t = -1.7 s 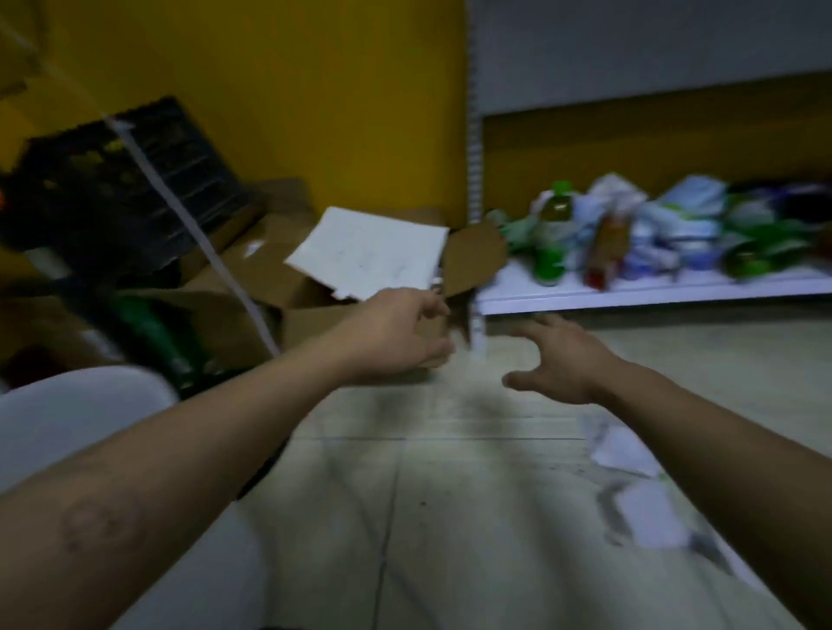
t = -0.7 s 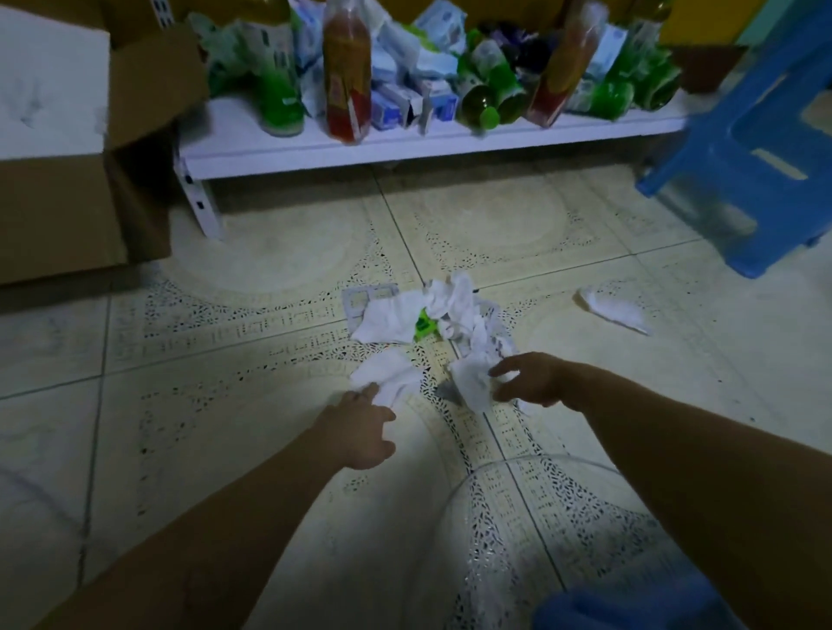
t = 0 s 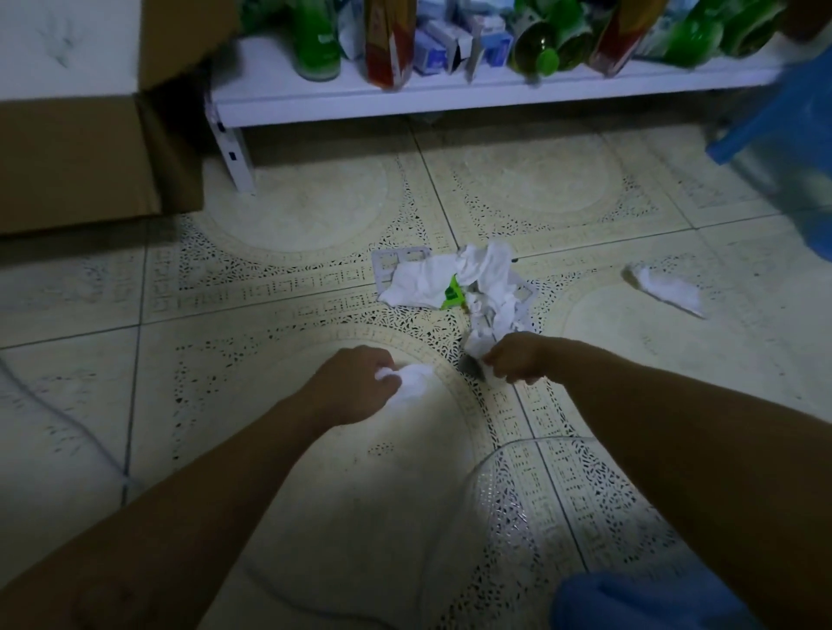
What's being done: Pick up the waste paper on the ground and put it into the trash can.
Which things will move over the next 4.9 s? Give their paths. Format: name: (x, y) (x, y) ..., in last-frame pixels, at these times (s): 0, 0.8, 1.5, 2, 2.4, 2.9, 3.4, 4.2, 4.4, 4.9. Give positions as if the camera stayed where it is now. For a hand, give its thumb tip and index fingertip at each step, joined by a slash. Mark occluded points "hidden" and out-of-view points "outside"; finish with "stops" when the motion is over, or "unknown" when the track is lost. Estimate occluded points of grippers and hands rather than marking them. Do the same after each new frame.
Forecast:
white tissue piece: (407, 382) outside hidden hidden hidden hidden hidden hidden hidden hidden
crumpled white tissue: (481, 351) (35, 237) hidden hidden hidden hidden hidden hidden hidden hidden
white tissue with plastic frame: (413, 279) (413, 279) (413, 279) (413, 279) (413, 279) (413, 279) (413, 279) (401, 344) (385, 345) (200, 439)
crumpled white tissue: (484, 266) (484, 266) (484, 266) (484, 266) (484, 266) (484, 266) (484, 266) (478, 267) (452, 286) (290, 285)
left hand: (396, 372)/(379, 387) outside unknown
right hand: (493, 370)/(488, 362) (54, 239)/(56, 244) unknown

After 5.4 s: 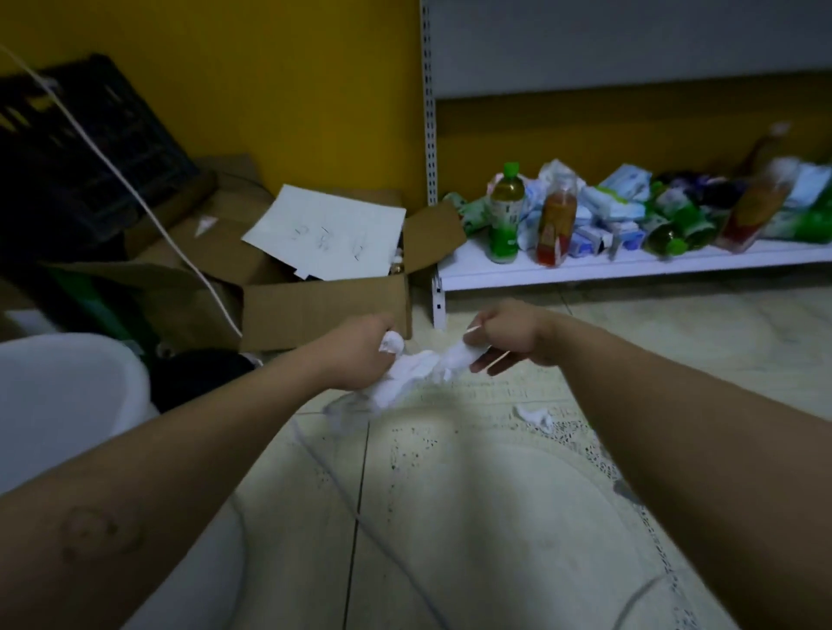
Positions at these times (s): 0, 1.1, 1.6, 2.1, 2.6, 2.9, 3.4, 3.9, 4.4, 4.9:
white tissue with plastic frame: (394, 378) outside outside outside hidden hidden hidden hidden hidden hidden
crumpled white tissue: (458, 356) outside (47, 527) (47, 527) hidden hidden hidden hidden hidden hidden
white plastic grid with tissue: (633, 445) (633, 445) (633, 445) (633, 445) (633, 445) (633, 445) (633, 445) (614, 444) (541, 508) (518, 529)
plastic frame with paper scraps: (678, 484) (678, 484) (678, 484) (678, 484) (678, 484) (678, 484) (678, 484) (678, 484) (678, 484) (619, 462)
left hand: (391, 348)/(393, 356) outside outside (33, 434)/(17, 399) (358, 334)/(348, 290) (531, 368)/(522, 324) (602, 494)/(584, 461) (567, 493)/(556, 471) (524, 514)/(525, 483) (508, 537)/(495, 505)
right hand: (466, 337)/(464, 344) outside (41, 407)/(51, 386) (51, 369)/(69, 338) (402, 330)/(413, 277) (599, 367)/(600, 329) (614, 493)/(604, 475) (590, 500)/(590, 471) (545, 564)/(525, 549) (591, 489)/(585, 472)

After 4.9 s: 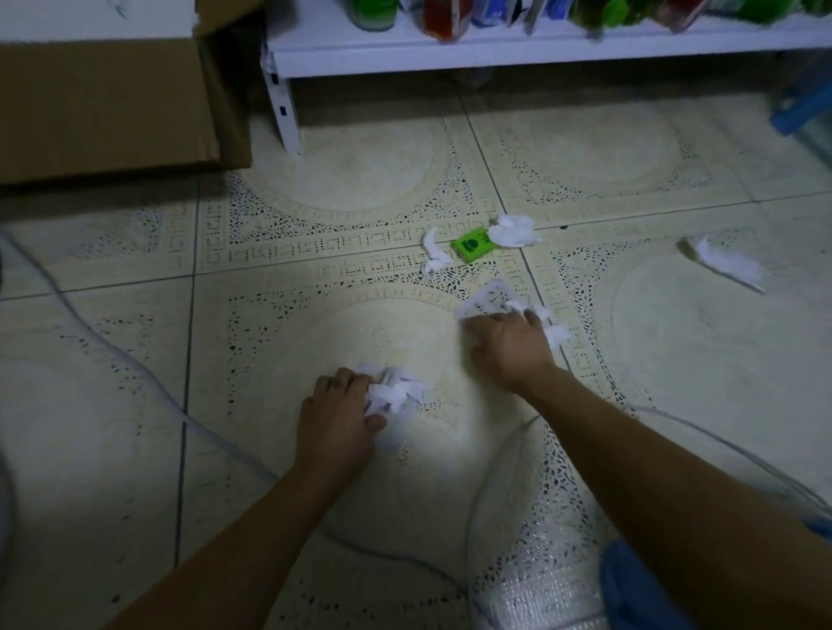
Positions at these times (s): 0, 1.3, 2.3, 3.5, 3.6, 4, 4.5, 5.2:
small gray scrap: (515, 343) (515, 343) (515, 343) (515, 343) (445, 414) (414, 404) (321, 334) (322, 365)
small green packet: (473, 244) (473, 244) (473, 244) (473, 244) (473, 244) (473, 244) (467, 239) (446, 382)

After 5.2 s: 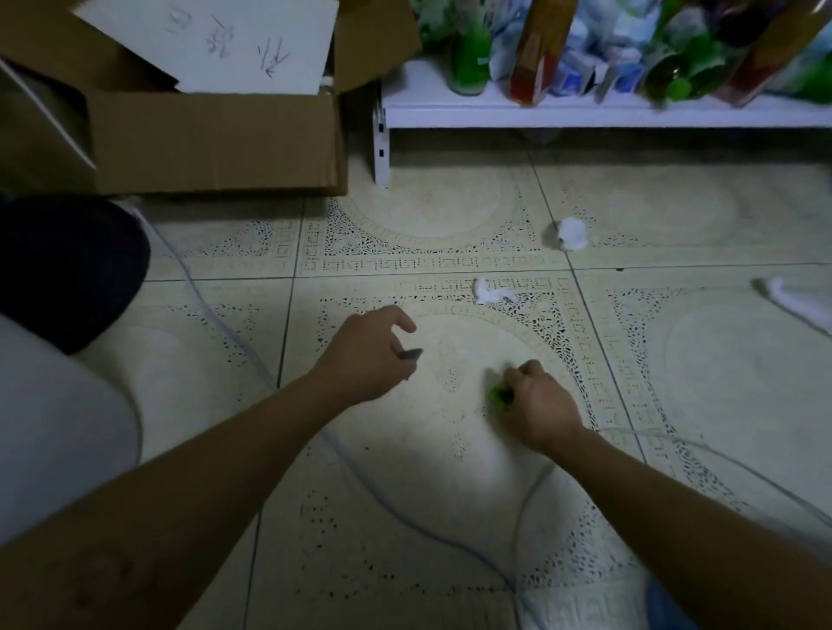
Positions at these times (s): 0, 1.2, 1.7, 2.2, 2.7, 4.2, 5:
small white tissue scrap: (493, 294) (493, 294) (493, 294) (514, 293) (534, 293) (573, 287) (329, 225)
white tissue wad: (572, 234) (572, 234) (572, 234) (572, 234) (572, 234) (638, 280) (392, 177)
long white tissue: (798, 303) (798, 303) (798, 303) (798, 303) (798, 303) (617, 316) (407, 190)
left hand: (422, 358)/(414, 333) outside (620, 207)/(600, 171) (589, 267)/(578, 245) (539, 295)/(528, 288) (560, 286)/(558, 284) (338, 221)/(327, 214)
right hand: (496, 395)/(507, 385) (102, 166)/(108, 67) (666, 273)/(693, 250) (764, 319)/(778, 313) (715, 321)/(737, 307) (594, 330)/(587, 335) (415, 183)/(408, 177)

